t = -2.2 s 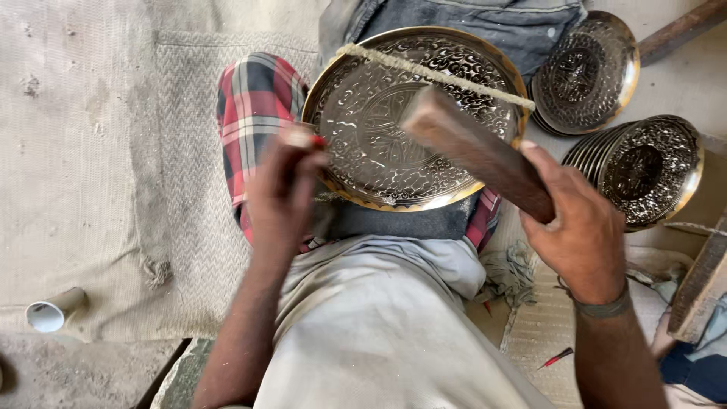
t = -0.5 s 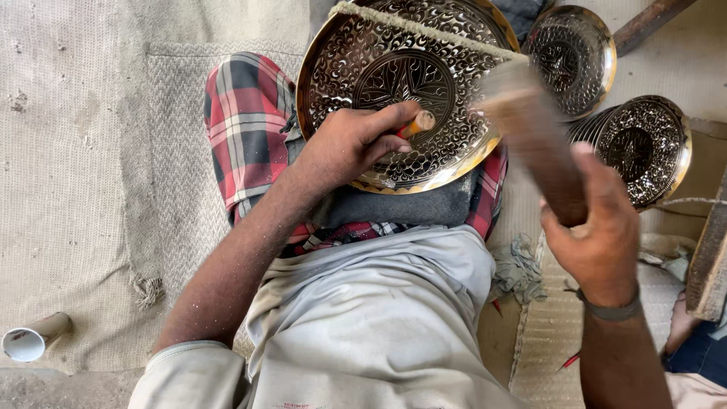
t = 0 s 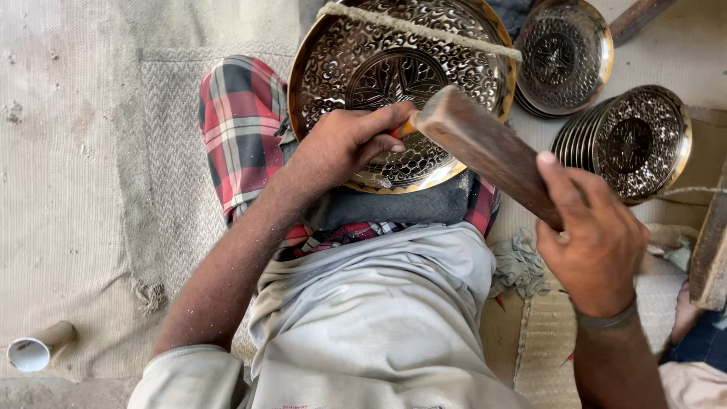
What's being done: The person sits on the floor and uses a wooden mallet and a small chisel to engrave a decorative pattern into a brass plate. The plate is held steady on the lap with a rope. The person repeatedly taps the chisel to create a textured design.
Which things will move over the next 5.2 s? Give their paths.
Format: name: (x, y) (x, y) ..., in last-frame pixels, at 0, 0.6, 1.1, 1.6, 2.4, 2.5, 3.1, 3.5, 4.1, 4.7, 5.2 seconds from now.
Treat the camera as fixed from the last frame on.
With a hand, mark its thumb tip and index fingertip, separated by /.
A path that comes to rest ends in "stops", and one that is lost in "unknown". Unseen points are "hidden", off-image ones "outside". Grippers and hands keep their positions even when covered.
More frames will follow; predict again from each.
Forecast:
wooden mallet: (500, 161) (536, 176) (609, 171) (551, 174) (511, 182) (539, 180) (594, 174) (572, 186) (521, 191) (543, 188) (534, 203)
small orange-handled chisel: (406, 127) (428, 138) (432, 142) (431, 143) (436, 145) (433, 148) (434, 149) (434, 153) (433, 153) (430, 163) (429, 166)
left hand: (401, 149)/(413, 109) (417, 161)/(439, 118) (417, 163)/(442, 122) (421, 160)/(449, 125) (418, 162)/(447, 130) (422, 166)/(449, 133) (419, 168)/(448, 134) (421, 166)/(451, 136) (418, 166)/(450, 139) (412, 177)/(448, 151) (414, 180)/(446, 155)
right hand: (541, 213)/(554, 160) (522, 219)/(550, 180) (530, 204)/(559, 182) (528, 207)/(563, 177) (524, 223)/(547, 184) (524, 217)/(558, 179) (520, 208)/(554, 179) (524, 216)/(555, 181) (517, 217)/(542, 193) (511, 224)/(542, 191) (502, 226)/(530, 200)

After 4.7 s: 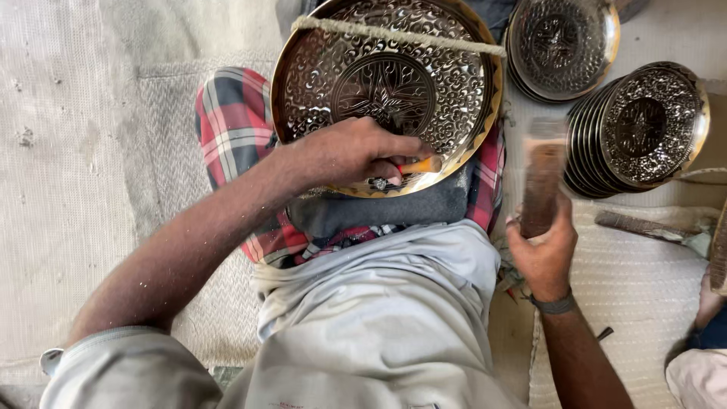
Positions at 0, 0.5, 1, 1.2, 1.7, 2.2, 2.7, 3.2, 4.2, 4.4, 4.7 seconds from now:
wooden mallet: (543, 182) (535, 197) (536, 200) (551, 198) (494, 199) (568, 185) (428, 131) (409, 108) (404, 108) (415, 111) (409, 117)
small orange-handled chisel: (418, 166) (419, 169) (423, 172) (419, 173) (419, 174) (407, 143) (326, 166) (328, 165) stops
left hand: (401, 182)/(436, 152) (405, 184)/(436, 156) (405, 187)/(436, 159) (405, 185)/(436, 162) (405, 186)/(438, 166) (386, 147)/(408, 143) (345, 177)/(317, 154) (343, 177)/(316, 150) (345, 174)/(322, 146) stops
right hand: (513, 221)/(542, 185) (504, 224)/(530, 195) (507, 227)/(533, 193) (505, 228)/(531, 193) (503, 227)/(524, 193) (508, 212)/(539, 182) (476, 160)/(439, 98) (481, 123)/(406, 68) (478, 135)/(412, 77) (492, 134)/(424, 86) (472, 122)/(405, 78)

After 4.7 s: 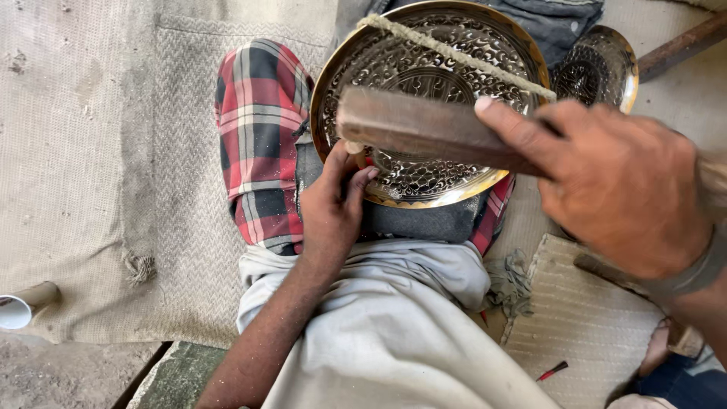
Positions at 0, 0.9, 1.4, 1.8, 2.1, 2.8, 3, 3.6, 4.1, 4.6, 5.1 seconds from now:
wooden mallet: (466, 134) (539, 77) (498, 101) (496, 122) (498, 125) (610, 120) (545, 189) (524, 215) (552, 215) (567, 228) (577, 202)
small orange-handled chisel: (359, 156) (377, 153) (378, 150) (378, 149) (379, 151) (411, 139) (438, 170) (444, 177) (444, 180) (446, 184) (443, 171)
left hand: (370, 172)/(354, 137) (390, 175)/(370, 142) (390, 171)/(370, 136) (390, 170)/(372, 135) (391, 173)/(375, 137) (414, 168)/(412, 127) (426, 191)/(455, 155) (430, 196)/(462, 163) (425, 197)/(464, 164) (426, 193)/(464, 169) (428, 190)/(460, 157)
right hand: (526, 155)/(479, 94) (557, 168)/(519, 91) (541, 171)/(518, 103) (563, 173)/(517, 107) (559, 173)/(530, 91) (553, 188)/(592, 151) (513, 233)/(543, 207) (522, 249)/(552, 218) (515, 255)/(538, 228) (517, 253)/(549, 226) (526, 244)/(561, 214)

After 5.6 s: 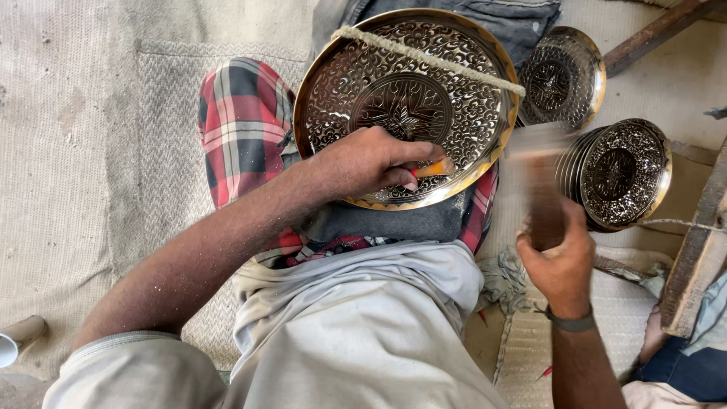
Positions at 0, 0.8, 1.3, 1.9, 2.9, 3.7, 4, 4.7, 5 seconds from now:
wooden mallet: (543, 191) (587, 198) (517, 194) (510, 197) (503, 202) (522, 204) (631, 223) (491, 129) (454, 142)
small orange-handled chisel: (431, 169) (431, 167) (429, 165) (429, 167) (437, 175) (438, 176) (438, 167) (363, 114) (380, 113)
left hand: (418, 190)/(444, 154) (418, 187)/(443, 151) (418, 185)/(445, 147) (417, 183)/(449, 150) (422, 187)/(460, 160) (418, 190)/(455, 166) (427, 185)/(463, 154) (366, 115)/(362, 91) (374, 109)/(377, 87)
right hand: (516, 230)/(543, 200) (528, 227)/(563, 198) (517, 226)/(544, 198) (519, 228)/(546, 195) (509, 234)/(538, 210) (517, 227)/(544, 207) (542, 219)/(587, 204) (461, 168)/(495, 140) (437, 185)/(466, 154)

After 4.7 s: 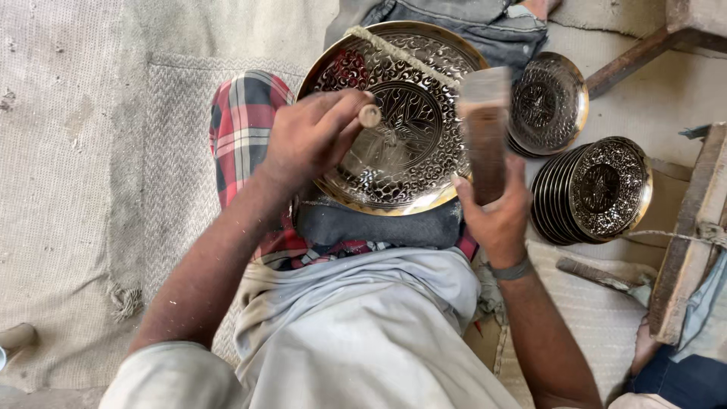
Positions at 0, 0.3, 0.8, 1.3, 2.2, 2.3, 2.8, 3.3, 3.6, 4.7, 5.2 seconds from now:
wooden mallet: (486, 139) (451, 150) (442, 160) (406, 121) (409, 114) (406, 147) (426, 115) (566, 145) (480, 161) (477, 179) (499, 159)
small orange-handled chisel: (366, 119) (382, 118) (334, 161) (327, 157) (333, 154) (331, 180) (327, 155) (394, 152) (393, 155) (391, 160) (393, 153)
left hand: (368, 121)/(365, 97) (377, 114)/(380, 93) (348, 172)/(326, 151) (344, 170)/(322, 150) (345, 171)/(327, 151) (349, 170)/(335, 163) (348, 160)/(323, 142) (390, 175)/(394, 137) (391, 178)/(396, 140) (392, 179)/(401, 138) (393, 174)/(398, 133)
right hand: (458, 175)/(490, 149) (434, 191)/(463, 162) (481, 193)/(478, 136) (485, 134)/(441, 94) (492, 140)/(448, 99) (482, 146)/(438, 98) (509, 161)/(482, 92) (499, 200)/(528, 153) (523, 211)/(526, 157) (517, 219)/(521, 174) (510, 218)/(526, 159)

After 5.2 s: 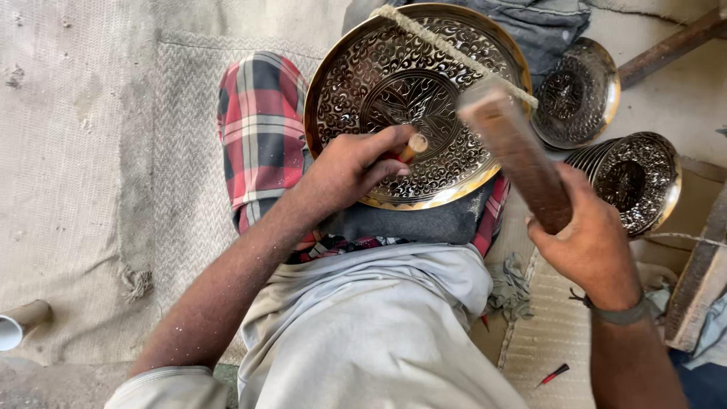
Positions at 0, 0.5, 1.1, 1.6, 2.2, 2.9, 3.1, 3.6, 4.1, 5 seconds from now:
wooden mallet: (523, 159) (527, 155) (535, 167) (563, 179) (515, 184) (523, 189) (533, 191) (498, 190) (533, 168) (540, 173)
small orange-handled chisel: (411, 150) (418, 149) (420, 150) (420, 152) (430, 153) (424, 160) (424, 161) (423, 161) (417, 148) (415, 156)
left hand: (410, 173)/(417, 129) (414, 172)/(423, 132) (414, 172)/(424, 133) (413, 173)/(426, 133) (415, 174)/(440, 136) (409, 178)/(441, 146) (406, 177)/(441, 149) (408, 178)/(441, 152) (403, 169)/(425, 129) (401, 171)/(430, 138)
right hand: (531, 222)/(553, 160) (539, 215)/(558, 161) (547, 224)/(575, 171) (544, 222)/(584, 182) (510, 230)/(539, 191) (510, 228)/(540, 195) (513, 226)/(542, 194) (513, 232)/(535, 199) (516, 218)/(545, 180) (520, 212)/(550, 173)

